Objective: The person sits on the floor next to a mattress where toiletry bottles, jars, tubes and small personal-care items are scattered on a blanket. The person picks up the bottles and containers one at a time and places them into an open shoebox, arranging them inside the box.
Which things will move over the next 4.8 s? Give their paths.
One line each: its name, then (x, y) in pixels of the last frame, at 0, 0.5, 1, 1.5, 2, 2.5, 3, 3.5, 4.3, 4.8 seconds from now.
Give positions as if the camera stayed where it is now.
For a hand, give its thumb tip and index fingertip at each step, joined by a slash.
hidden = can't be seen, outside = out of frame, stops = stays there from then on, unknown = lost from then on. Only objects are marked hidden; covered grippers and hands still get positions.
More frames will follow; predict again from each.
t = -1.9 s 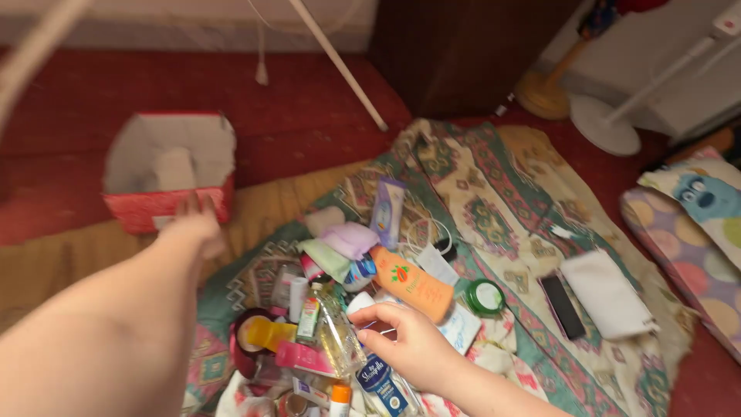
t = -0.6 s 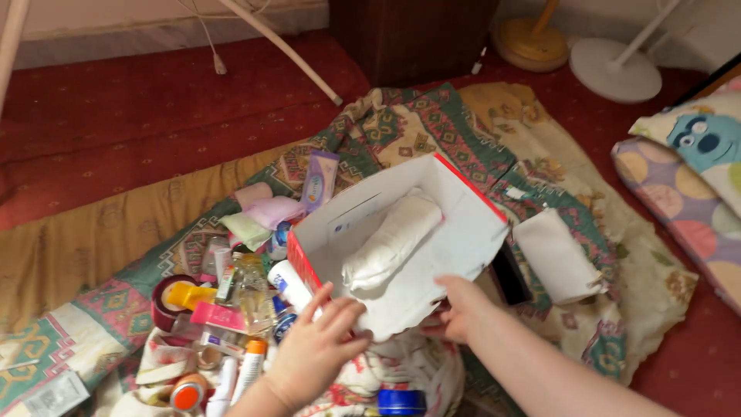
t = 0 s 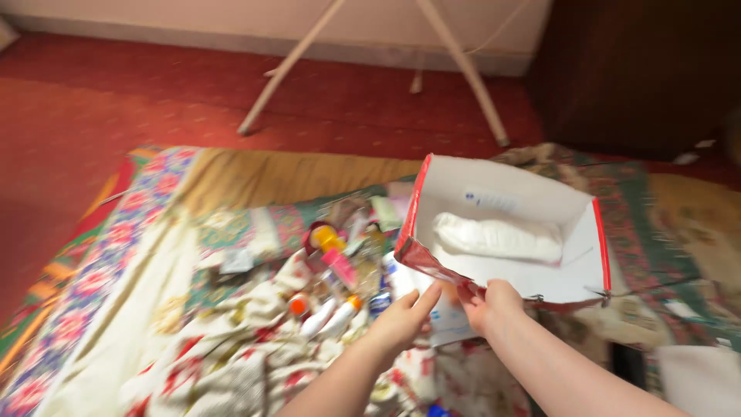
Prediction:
red shoebox with white interior: (504, 235) (321, 291) outside outside outside outside outside outside outside outside
long white pad: (498, 239) (317, 296) (456, 372) (621, 389) outside outside (620, 375) (658, 372) (695, 407) (695, 407)
white zip pouch: (700, 380) (700, 380) (700, 380) (700, 380) (700, 380) (700, 380) outside outside hidden hidden
blue cream jar: (439, 411) (439, 411) (439, 411) (439, 411) (439, 411) (439, 411) (439, 411) (439, 411) (439, 411) outside
left hand: (435, 290)/(434, 307) (287, 374)/(299, 361) outside/(362, 408) outside outside outside outside outside (541, 410)/(531, 398) (445, 408)/(442, 382)
right hand: (488, 283)/(481, 281) (332, 381)/(330, 412) outside/(489, 358) outside outside outside (689, 412)/(710, 403) outside outside/(649, 405) outside/(603, 413)

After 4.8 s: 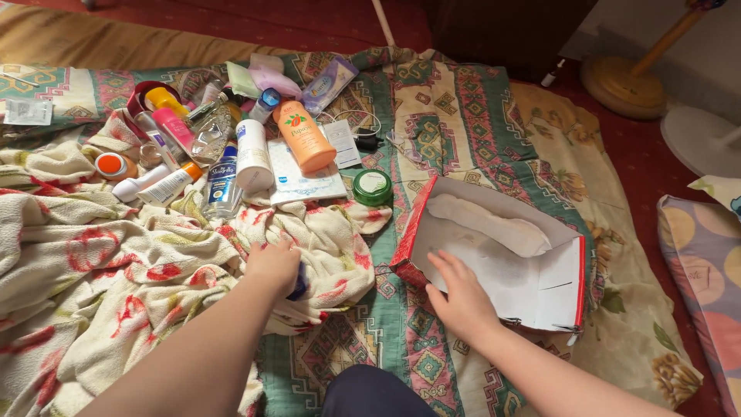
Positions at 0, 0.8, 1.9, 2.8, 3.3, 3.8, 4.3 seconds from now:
red shoebox with white interior: (492, 253) (492, 253) (492, 253) (492, 253) (492, 253) (492, 253) (478, 288)
blue cream jar: (292, 279) (441, 269) (424, 271) stops
green jar with white label: (372, 186) (372, 186) (416, 170) (437, 275) (426, 250) stops
white pump bottle with teal scrunchie: (254, 155) (254, 155) (254, 155) (251, 155) (260, 177) (489, 231) (554, 272)
left hand: (291, 273)/(295, 254) (370, 238)/(363, 224) (410, 191)/(410, 202) (291, 203)/(262, 191) (270, 184)/(271, 200) (418, 288)/(429, 225) (388, 295)/(391, 265)
right hand: (427, 288)/(430, 253) (450, 262)/(452, 270) (402, 206)/(435, 152) (437, 287)/(451, 229) (354, 236)/(362, 200) (522, 234)/(537, 220) (546, 271)/(621, 288)

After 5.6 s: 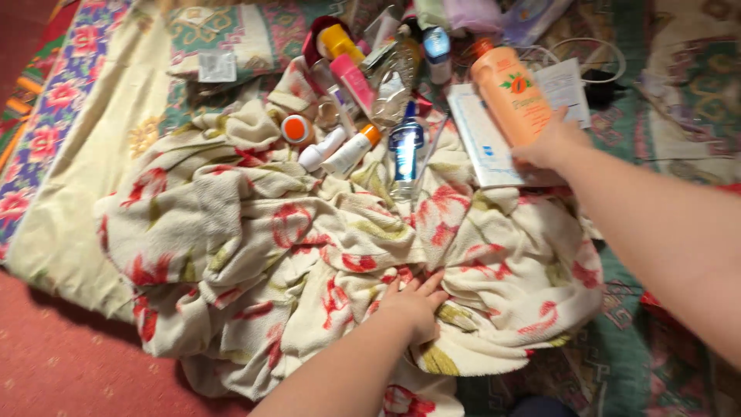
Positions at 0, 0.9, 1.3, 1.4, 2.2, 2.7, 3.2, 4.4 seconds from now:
red shoebox with white interior: (671, 310) (671, 310) (734, 295) (738, 297) outside stops
orange papaya lotion bottle: (513, 98) outside outside outside outside stops
flat white packet with blue print: (496, 141) (496, 141) (496, 141) (496, 141) (496, 141) (508, 123) (547, 232) (593, 277)
thin rubber band: hidden (509, 166) (509, 166) (509, 166) (509, 166) (505, 155) (552, 274) hidden
left hand: (432, 332)/(443, 293) outside (663, 375)/(664, 324) (655, 381)/(657, 328) (411, 266)/(401, 237) (386, 302)/(383, 290) (496, 264)/(475, 246) outside
right hand: (501, 158)/(572, 95) outside outside outside (537, 294)/(571, 247) (517, 151)/(510, 160) (524, 272)/(530, 272) outside

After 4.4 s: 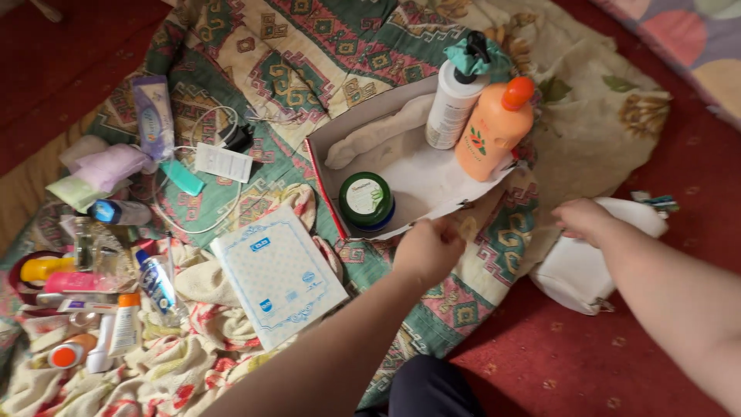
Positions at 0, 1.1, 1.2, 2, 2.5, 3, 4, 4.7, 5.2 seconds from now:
flat white packet with blue print: (279, 276) (279, 276) (279, 276) (279, 276) (279, 276) (279, 276) (313, 248) (320, 240) (412, 84)
thin rubber band: hidden (483, 187) (492, 181) (509, 142) hidden hidden hidden hidden hidden
left hand: (460, 244)/(453, 246) (451, 156)/(463, 159) (450, 146)/(465, 159) (489, 142)/(487, 138) (414, 174)/(408, 165) (410, 204)/(404, 193) (327, 280)/(324, 287) (333, 251)/(330, 242) (348, 116)/(349, 91)
right hand: (547, 208)/(545, 207) (525, 163)/(493, 176) (525, 152)/(494, 159) (519, 136)/(491, 135) (502, 97)/(499, 87) (528, 76)/(523, 61) (387, 260)/(373, 244) (390, 269)/(376, 246) (498, 117)/(501, 23)

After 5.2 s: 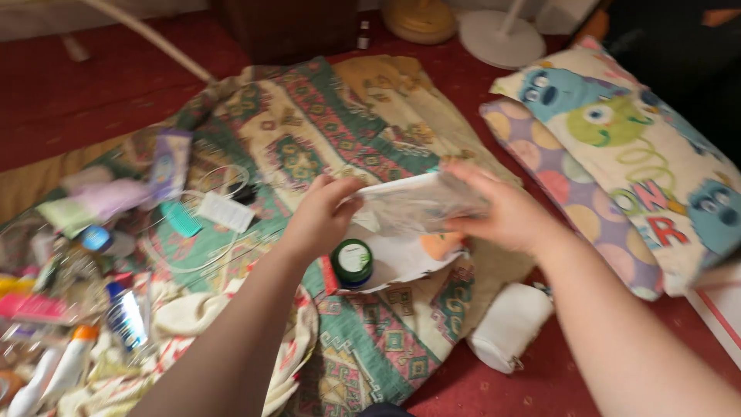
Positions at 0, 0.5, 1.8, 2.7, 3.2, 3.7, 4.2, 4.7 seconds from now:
flat white packet with blue print: (419, 202) (558, 191) (477, 181) (461, 196) (464, 181) stops
clear bottle with blue cap and label: (127, 319) (127, 319) (127, 319) (127, 319) (127, 319) (134, 297) (160, 319) (295, 240)
left hand: (356, 203)/(360, 187) (452, 237)/(466, 201) (415, 231)/(454, 211) (433, 237)/(464, 201) (239, 316)/(231, 300) (171, 298)/(145, 310) (222, 353)/(168, 331) (311, 287)/(298, 242)
right hand: (454, 222)/(458, 170) (576, 222)/(579, 210) (485, 198)/(486, 192) (473, 208)/(487, 201) (307, 302)/(296, 278) (234, 360)/(219, 342) (258, 341)/(249, 319) (314, 235)/(316, 216)

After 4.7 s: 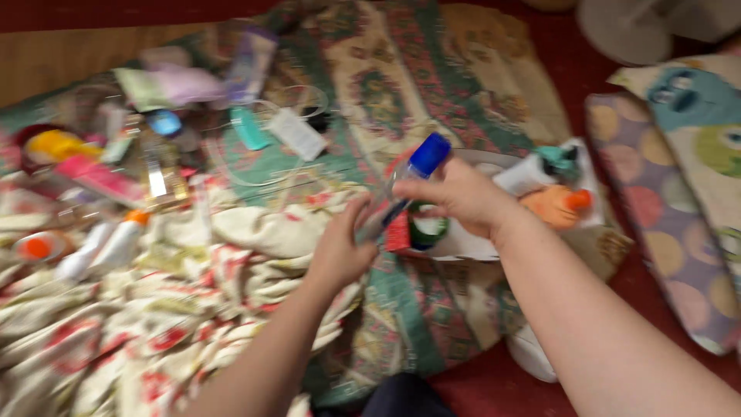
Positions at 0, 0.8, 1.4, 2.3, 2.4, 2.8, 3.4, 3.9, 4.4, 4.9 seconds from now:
clear bottle with blue cap and label: (399, 191) (501, 238) (502, 222) stops
white tube with orange cap: (120, 243) (120, 243) (120, 243) (150, 222) (153, 224) (198, 240) (260, 256) (490, 205) (469, 240) hidden
white roll-on deodorant: (83, 255) (83, 255) (83, 255) (83, 255) (83, 255) (83, 255) (154, 258) (277, 227) (431, 204) (485, 215)
left hand: (371, 244)/(368, 194) (479, 276)/(465, 238) (374, 207)/(372, 191) (159, 239)/(144, 232) (159, 241)/(147, 233) (184, 212)/(184, 208) (175, 270)/(144, 268) (285, 248)/(267, 225) (412, 229)/(411, 198) (471, 226)/(457, 198)
right hand: (404, 191)/(404, 171) (488, 238)/(487, 218) (449, 206)/(446, 194) (264, 292)/(249, 280) (266, 286)/(251, 271) (247, 262)/(258, 229) (296, 272)/(299, 253) (500, 210)/(513, 197) (469, 240)/(482, 236) (437, 247)/(449, 219)

